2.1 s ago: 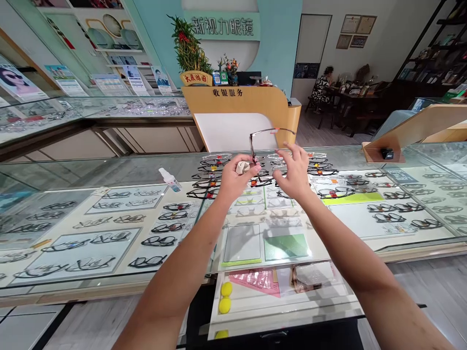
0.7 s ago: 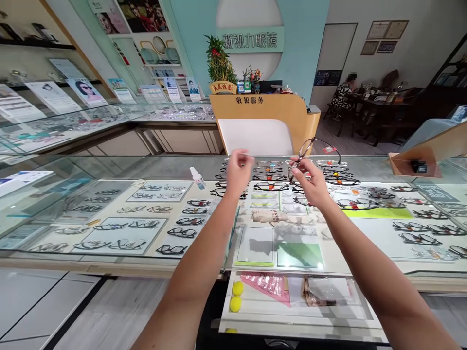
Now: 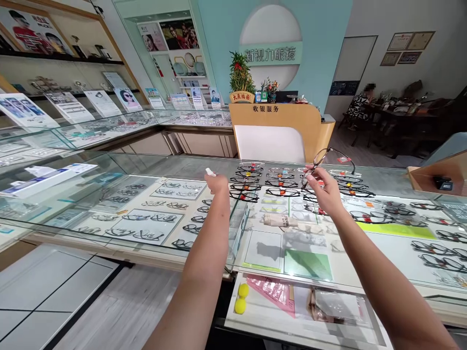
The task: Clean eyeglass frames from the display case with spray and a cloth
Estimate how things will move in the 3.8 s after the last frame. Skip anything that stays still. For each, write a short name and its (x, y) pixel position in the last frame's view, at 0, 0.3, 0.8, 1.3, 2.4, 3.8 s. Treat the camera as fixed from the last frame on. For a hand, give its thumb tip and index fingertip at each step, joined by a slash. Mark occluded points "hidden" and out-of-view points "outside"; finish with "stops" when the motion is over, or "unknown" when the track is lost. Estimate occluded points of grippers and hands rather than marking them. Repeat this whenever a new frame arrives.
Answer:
round brown eyeglasses: (318, 168) (317, 166) (296, 175) (299, 173) (308, 169) (312, 167)
beige cleaning cloth: (277, 221) (277, 221) (277, 221) (277, 221) (277, 221) (282, 208)
small white spray bottle: (231, 166) (238, 159) (274, 176) (268, 170) (214, 175) (219, 176)
right hand: (308, 176)/(304, 170) (312, 173)/(305, 172) (296, 183)/(287, 184) (299, 181)/(289, 182) (314, 171)/(301, 172) (318, 168)/(306, 169)

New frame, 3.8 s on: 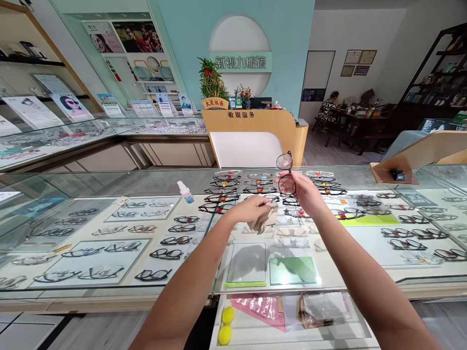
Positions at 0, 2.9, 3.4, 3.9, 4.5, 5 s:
round brown eyeglasses: (285, 173) (274, 176) (270, 173) (270, 172) (276, 178) (278, 177)
beige cleaning cloth: (260, 219) (277, 193) (273, 192) (273, 192) (273, 196) (277, 198)
left hand: (272, 213)/(267, 215) (281, 191)/(276, 191) (277, 188)/(272, 187) (278, 188)/(273, 187) (280, 190)/(277, 187) (284, 194)/(279, 189)

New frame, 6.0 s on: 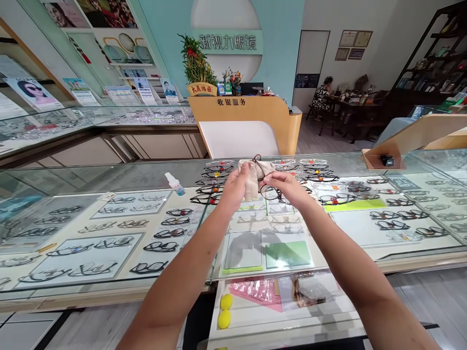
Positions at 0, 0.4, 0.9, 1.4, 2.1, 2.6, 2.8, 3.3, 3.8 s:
round brown eyeglasses: (264, 179) (262, 178) (267, 182) (270, 174) (254, 177) (265, 170) (279, 166) (272, 179) (270, 184)
beige cleaning cloth: (252, 179) (257, 181) (255, 184) (249, 177) (247, 170) (242, 182) (244, 178) (250, 188) (256, 191)
left hand: (248, 162)/(253, 170) (266, 175)/(260, 173) (264, 181)/(263, 174) (237, 156)/(250, 163) (234, 157)/(247, 149) (236, 155)/(245, 168) (262, 172)/(246, 189) (270, 188)/(255, 162) (272, 191)/(265, 167)
right hand: (263, 179)/(262, 185) (262, 180)/(262, 187) (268, 178)/(266, 187) (270, 173)/(266, 180) (256, 190)/(255, 191) (263, 178)/(260, 183) (278, 165)/(275, 175) (277, 175)/(280, 188) (274, 174)/(281, 191)

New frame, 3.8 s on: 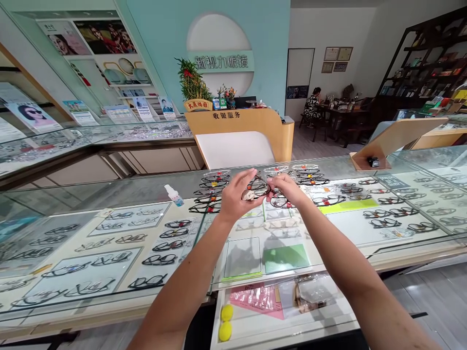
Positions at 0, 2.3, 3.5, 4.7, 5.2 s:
round brown eyeglasses: (263, 189) (218, 113) (243, 112) (244, 119) (246, 110)
beige cleaning cloth: (250, 195) (167, 140) (202, 133) (210, 142) (208, 138)
left hand: (265, 195)/(257, 173) (215, 132)/(163, 94) (234, 131)/(213, 107) (248, 137)/(211, 105) unknown
right hand: (265, 179)/(273, 194) (290, 124)/(282, 127) (272, 130)/(273, 99) (266, 137)/(267, 120) (263, 129)/(278, 93)

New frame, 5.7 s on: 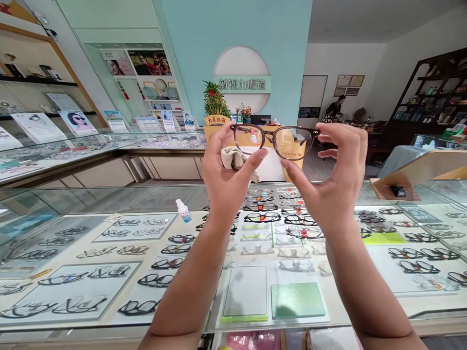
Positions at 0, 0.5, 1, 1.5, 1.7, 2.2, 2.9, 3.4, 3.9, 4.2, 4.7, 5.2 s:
round brown eyeglasses: (274, 140) (279, 146) (278, 149) (278, 148) (279, 149) (280, 147) (279, 149) (284, 145) (264, 158) (274, 151) (257, 242) (258, 240)
beige cleaning cloth: (235, 159) (241, 170) (242, 167) (243, 161) (244, 162) (244, 165) (239, 165) (254, 186) (253, 197) (257, 195) (237, 194) (249, 208)
left hand: (267, 153)/(238, 122) (276, 161)/(233, 128) (278, 161)/(241, 137) (276, 162)/(249, 131) (277, 162)/(248, 129) (277, 158)/(244, 125) (277, 160)/(239, 130) (258, 138)/(261, 147) (267, 152)/(272, 167) (274, 151)/(274, 171) (240, 197)/(242, 196) (248, 210)/(250, 214)
right hand: (289, 161)/(311, 124) (337, 139)/(319, 136) (316, 139)/(313, 157) (323, 140)/(319, 143) (326, 141)/(317, 138) (333, 141)/(317, 130) (322, 138)/(314, 145) (313, 150)/(300, 145) (275, 174)/(269, 172) (282, 171)/(281, 168) (267, 215)/(268, 214) (266, 234)/(267, 234)

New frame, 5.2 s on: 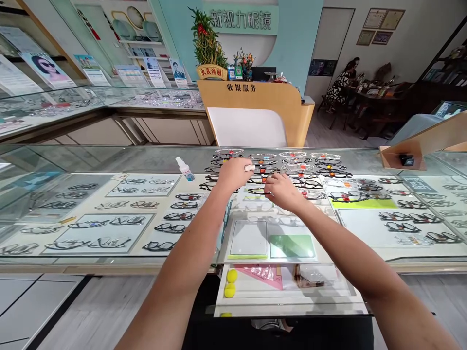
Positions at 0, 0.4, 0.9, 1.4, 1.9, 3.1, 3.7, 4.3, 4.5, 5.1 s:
round brown eyeglasses: (260, 192) (273, 194) stops
beige cleaning cloth: (250, 168) (260, 173) (261, 172) (262, 173) (260, 167) (258, 168) (266, 172) (266, 170) (263, 167) (250, 159)
black eyeglasses with red tag: (258, 180) (258, 180) (274, 178) (279, 174) (294, 159) (289, 158) (296, 160) (294, 158) (294, 154) (280, 127)
left hand: (249, 171)/(251, 175) (258, 175)/(261, 179) (260, 174)/(262, 174) (263, 175)/(262, 177) (277, 161)/(267, 164) (279, 169)/(272, 167) (283, 174)/(275, 171) (281, 168)/(275, 169) (279, 165)/(272, 165) (267, 152)/(259, 155)
right hand: (266, 194)/(267, 194) (266, 194)/(267, 199) (275, 171)/(278, 180) (288, 161)/(290, 171) (280, 166)/(281, 171) (298, 154)/(296, 150) (289, 159)/(302, 144) (289, 163)/(298, 142) (291, 163)/(296, 144) (289, 168)/(288, 154)

